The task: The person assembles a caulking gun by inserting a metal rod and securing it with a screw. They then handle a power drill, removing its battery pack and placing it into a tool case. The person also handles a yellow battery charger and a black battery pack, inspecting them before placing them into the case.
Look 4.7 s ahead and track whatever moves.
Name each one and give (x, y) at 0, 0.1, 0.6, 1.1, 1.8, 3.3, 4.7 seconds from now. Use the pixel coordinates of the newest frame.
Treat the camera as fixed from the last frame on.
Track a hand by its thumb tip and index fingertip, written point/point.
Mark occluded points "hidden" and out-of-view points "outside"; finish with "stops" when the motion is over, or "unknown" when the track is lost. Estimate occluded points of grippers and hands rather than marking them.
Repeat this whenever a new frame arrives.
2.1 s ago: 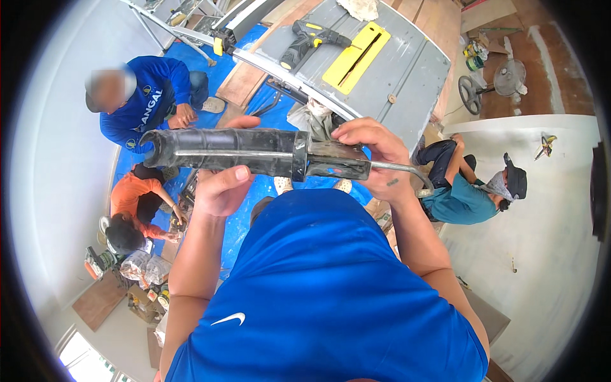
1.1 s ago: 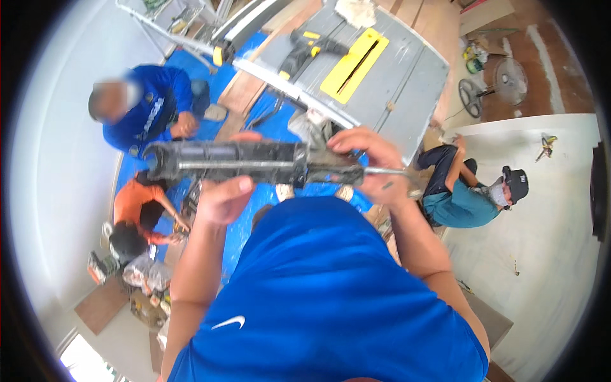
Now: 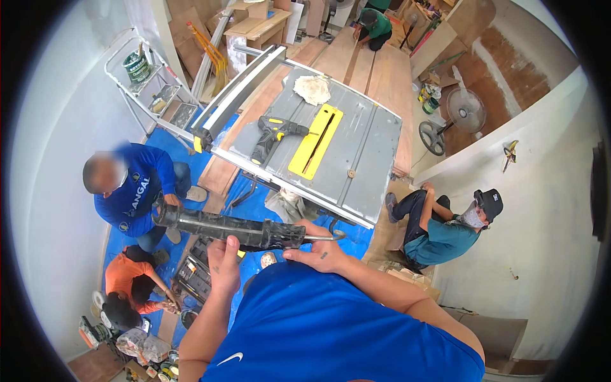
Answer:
black caulking gun: (243, 231) (243, 230) (242, 221) (230, 234) (253, 219) (221, 226) (198, 241)
left hand: (232, 237)/(240, 235) (231, 232)/(242, 232) (251, 234)/(254, 226) (222, 243)/(225, 222) (253, 233)/(257, 234) (214, 241)/(216, 219) (181, 243)/(207, 240)
right hand: (285, 256)/(287, 235) (284, 256)/(286, 234) (289, 260)/(291, 233) (275, 271)/(272, 243) (290, 275)/(288, 236) (270, 278)/(262, 237) (263, 199)/(259, 193)

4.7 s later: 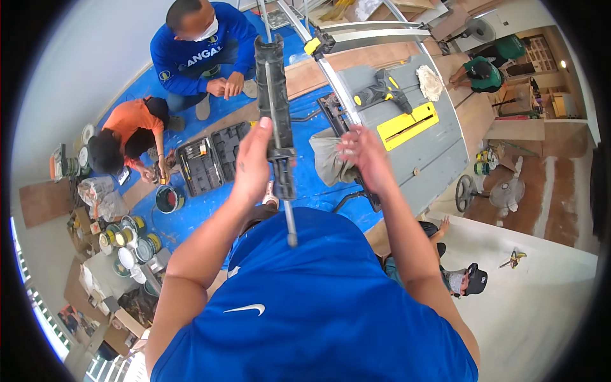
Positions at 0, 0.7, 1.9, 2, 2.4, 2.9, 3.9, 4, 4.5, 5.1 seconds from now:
black caulking gun: (279, 129) (216, 186) (262, 167) (263, 168) (262, 166) (265, 168) (249, 193) (245, 198) (270, 224) (252, 210)
black and yellow cordless drill: (386, 90) (390, 90) (380, 142) (378, 141) (378, 143) (381, 140) (400, 120) (392, 106) (377, 82) (376, 87)
left hand: (262, 118)/(286, 135) (197, 181)/(219, 196) (253, 155)/(262, 177) (253, 155)/(262, 178) (252, 152)/(261, 173) (262, 155)/(267, 169) (255, 173)/(256, 196) (250, 178)/(254, 199) (261, 208)/(273, 215) (238, 200)/(257, 205)
right hand: (359, 138)/(351, 129) (367, 89)/(371, 94) (382, 163)/(360, 145) (377, 164)/(356, 142) (368, 159)/(357, 145) (376, 146)/(367, 138) (390, 133)/(411, 109) (388, 125)/(408, 96) (377, 96)/(389, 68) (375, 100)/(386, 73)

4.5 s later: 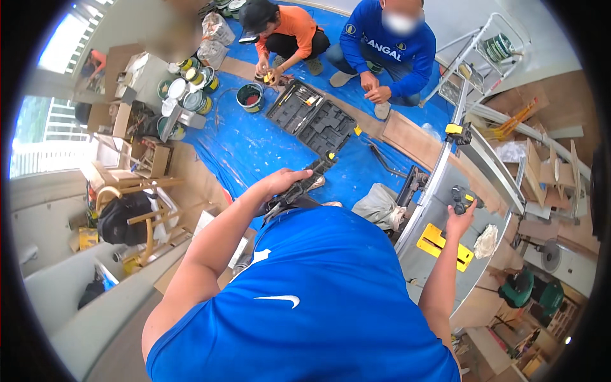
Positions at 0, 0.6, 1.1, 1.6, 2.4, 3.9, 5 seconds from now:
black caulking gun: (299, 188) (303, 165) (333, 150) (395, 149) (419, 158) (431, 144) (438, 156)
left hand: (310, 171)/(307, 187) (305, 148)/(308, 167) (322, 140)/(333, 160) (384, 138)/(389, 149) (413, 151)/(421, 145) (424, 126)/(456, 135) (430, 140)/(445, 157)
right hand: (451, 207)/(477, 200) (446, 209)/(472, 201) (446, 208)/(471, 201) (448, 211)/(460, 204) (416, 217)/(419, 210) (407, 229)/(422, 213) (420, 216)/(426, 215)

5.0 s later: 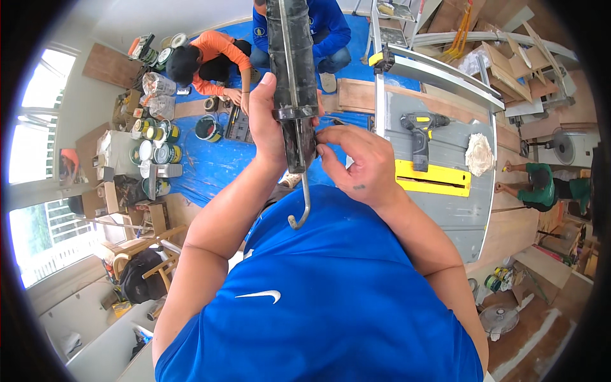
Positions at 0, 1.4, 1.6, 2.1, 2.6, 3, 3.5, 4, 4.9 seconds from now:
black caulking gun: (294, 81) (304, 83) (315, 88) (359, 109) (357, 100) (363, 102) (347, 122) (345, 124) (343, 132)
round metal plunger disc: hidden hidden (424, 227) (424, 227) (421, 232) (441, 202) (430, 94) (403, 86) (389, 92)
left hand: (265, 73)/(311, 78) (274, 65)/(321, 72) (301, 79)/(327, 86) (355, 97)/(365, 114) (359, 103)/(360, 106) (358, 93)/(360, 108) (345, 125)/(343, 132) (346, 128)/(342, 132) (350, 130)/(354, 128)
right hand: (324, 148)/(326, 142) (314, 157)/(330, 121) (329, 161)/(343, 129) (398, 220)/(408, 216) (407, 230)/(412, 228) (431, 206)/(430, 202) (408, 97)/(408, 90) (395, 99)/(393, 90) (391, 103)/(391, 92)

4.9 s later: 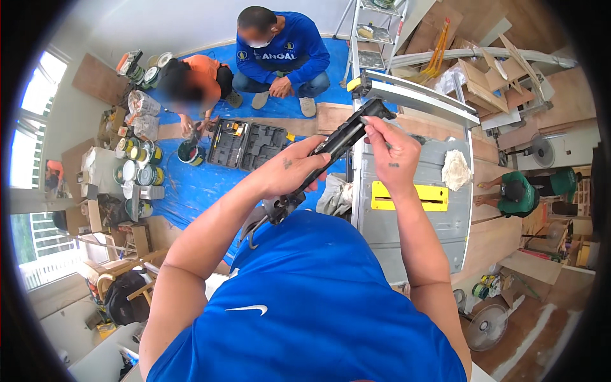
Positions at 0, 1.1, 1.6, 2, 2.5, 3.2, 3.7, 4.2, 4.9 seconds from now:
black caulking gun: (323, 158) (348, 137) (314, 101) (282, 70) (285, 63) (273, 56) (280, 63) (294, 74) (278, 88)
round metal plunger disc: (365, 120) (368, 69) hidden hidden hidden hidden hidden hidden hidden
left hand: (329, 156)/(333, 153) (355, 62)/(379, 91) (284, 10)/(315, 31) outside/(267, 1) outside outside outside (265, 15)/(288, 6) (244, 32)/(262, 14)
right hand: (368, 129)/(367, 119) (377, 73)/(370, 67) (371, 125)/(377, 96) (349, 162)/(333, 158) (329, 159)/(334, 146) (323, 141)/(327, 143) (324, 149)/(329, 163) (329, 163)/(328, 159) (322, 162)/(321, 151)

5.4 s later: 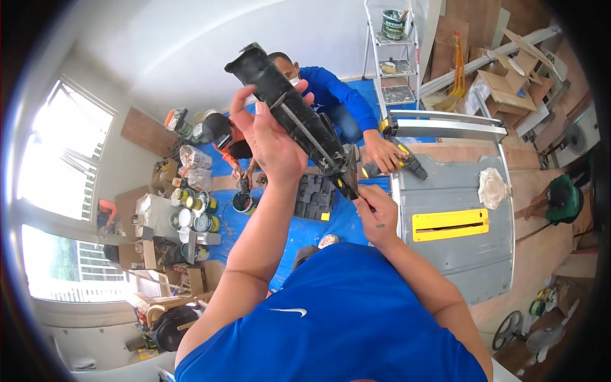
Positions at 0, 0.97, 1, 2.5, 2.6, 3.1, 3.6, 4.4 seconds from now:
black caulking gun: (305, 132) (313, 138) (311, 136) (310, 175) (307, 176) (299, 205) (255, 233) (218, 266)
round metal plunger disc: (277, 101) (280, 102) (282, 102) (310, 135) (308, 147) (301, 178) (259, 223) (223, 257)
small metal nut: hidden hidden hidden (445, 264) (437, 262) (380, 250) (276, 220) (210, 257)
left hand: (255, 103)/(258, 82) (265, 107)/(275, 96) (266, 108)/(277, 97) (306, 132)/(318, 144) (304, 143)/(318, 155) (290, 179)/(311, 175) (252, 238)/(260, 214) (218, 269)/(222, 253)
right hand: (356, 199)/(355, 189) (364, 198)/(361, 187) (364, 198)/(361, 187) (446, 267)/(448, 262) (444, 265)/(447, 261) (451, 261)/(452, 260) (281, 224)/(280, 217) (213, 257)/(211, 252)

